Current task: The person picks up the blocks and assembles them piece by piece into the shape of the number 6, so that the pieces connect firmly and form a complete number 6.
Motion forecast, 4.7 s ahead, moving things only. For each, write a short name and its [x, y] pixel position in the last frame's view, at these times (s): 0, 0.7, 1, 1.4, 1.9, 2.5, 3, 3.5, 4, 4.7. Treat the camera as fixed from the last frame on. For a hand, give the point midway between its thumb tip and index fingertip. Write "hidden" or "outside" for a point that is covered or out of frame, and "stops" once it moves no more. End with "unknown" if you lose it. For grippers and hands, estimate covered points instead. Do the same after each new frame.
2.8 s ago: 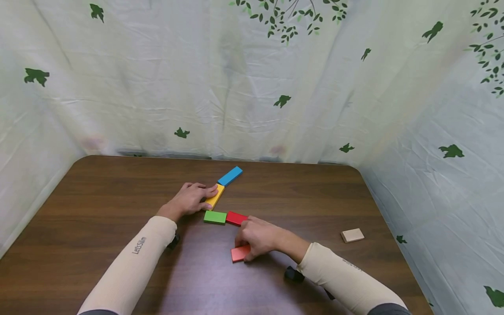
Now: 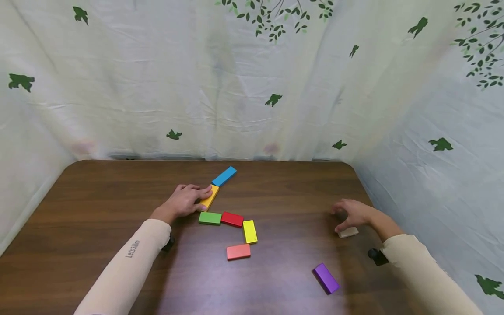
plain wooden block: [347, 231] [345, 230] [345, 229] [342, 226] [332, 222] [313, 216] [298, 214] [284, 213] [267, 211] [238, 221]
right hand: [325, 222] [335, 229] [337, 229] [334, 228] [325, 222] [306, 215] [291, 214] [277, 213] [260, 212] [232, 221]

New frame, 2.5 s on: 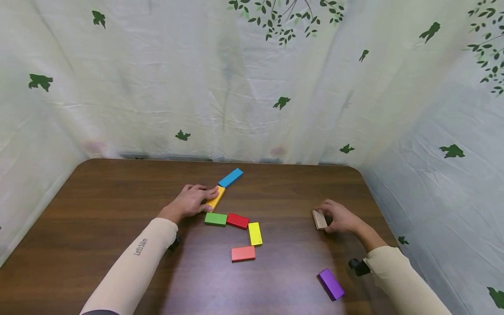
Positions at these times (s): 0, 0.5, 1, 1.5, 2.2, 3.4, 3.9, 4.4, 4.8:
plain wooden block: [320, 220] [304, 217] [290, 216] [273, 213] [244, 223] [212, 249] stops
right hand: [312, 219] [297, 217] [283, 216] [266, 214] [238, 222] [205, 248] [205, 250] [201, 253] [202, 255]

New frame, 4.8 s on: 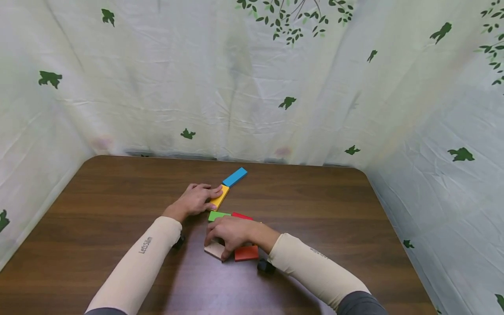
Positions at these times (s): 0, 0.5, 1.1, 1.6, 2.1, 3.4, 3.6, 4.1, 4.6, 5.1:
right hand: [206, 254] [208, 256] [210, 255] [211, 256] [211, 257] [255, 239] [269, 244] [298, 256] [319, 268] [323, 273]

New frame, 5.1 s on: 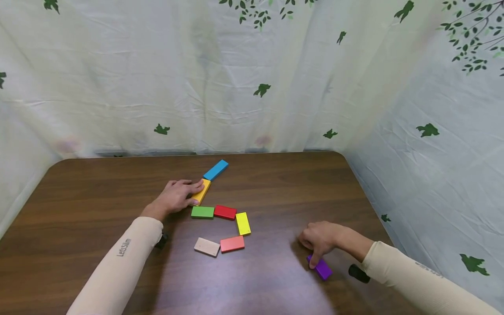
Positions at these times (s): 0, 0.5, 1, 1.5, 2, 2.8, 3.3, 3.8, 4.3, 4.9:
purple block: [320, 267] [317, 261] [302, 249] [288, 242] [277, 232] [273, 227] [272, 226] [272, 229] [268, 227] [254, 215]
right hand: [306, 258] [303, 254] [287, 243] [271, 235] [263, 225] [264, 228] [263, 228] [264, 229] [259, 227] [247, 215]

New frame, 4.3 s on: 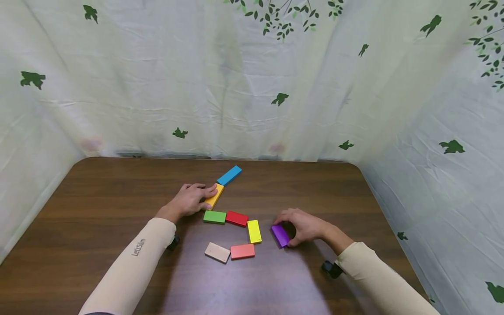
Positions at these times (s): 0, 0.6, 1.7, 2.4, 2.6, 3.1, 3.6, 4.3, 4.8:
purple block: [281, 235] [268, 222] [216, 224] [200, 232] [199, 234] [197, 238] stops
right hand: [272, 235] [260, 221] [208, 223] [193, 231] [192, 232] [191, 236] stops

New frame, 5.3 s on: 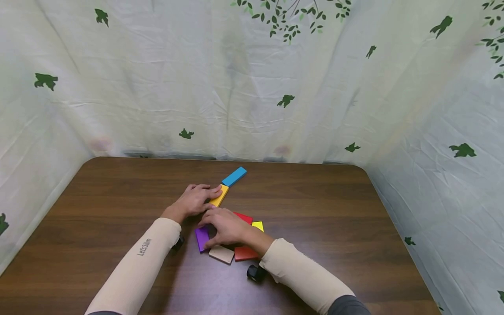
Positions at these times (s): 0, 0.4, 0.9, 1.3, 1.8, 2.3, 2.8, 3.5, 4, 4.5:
right hand: [193, 237] [204, 237] [213, 248] [212, 252] stops

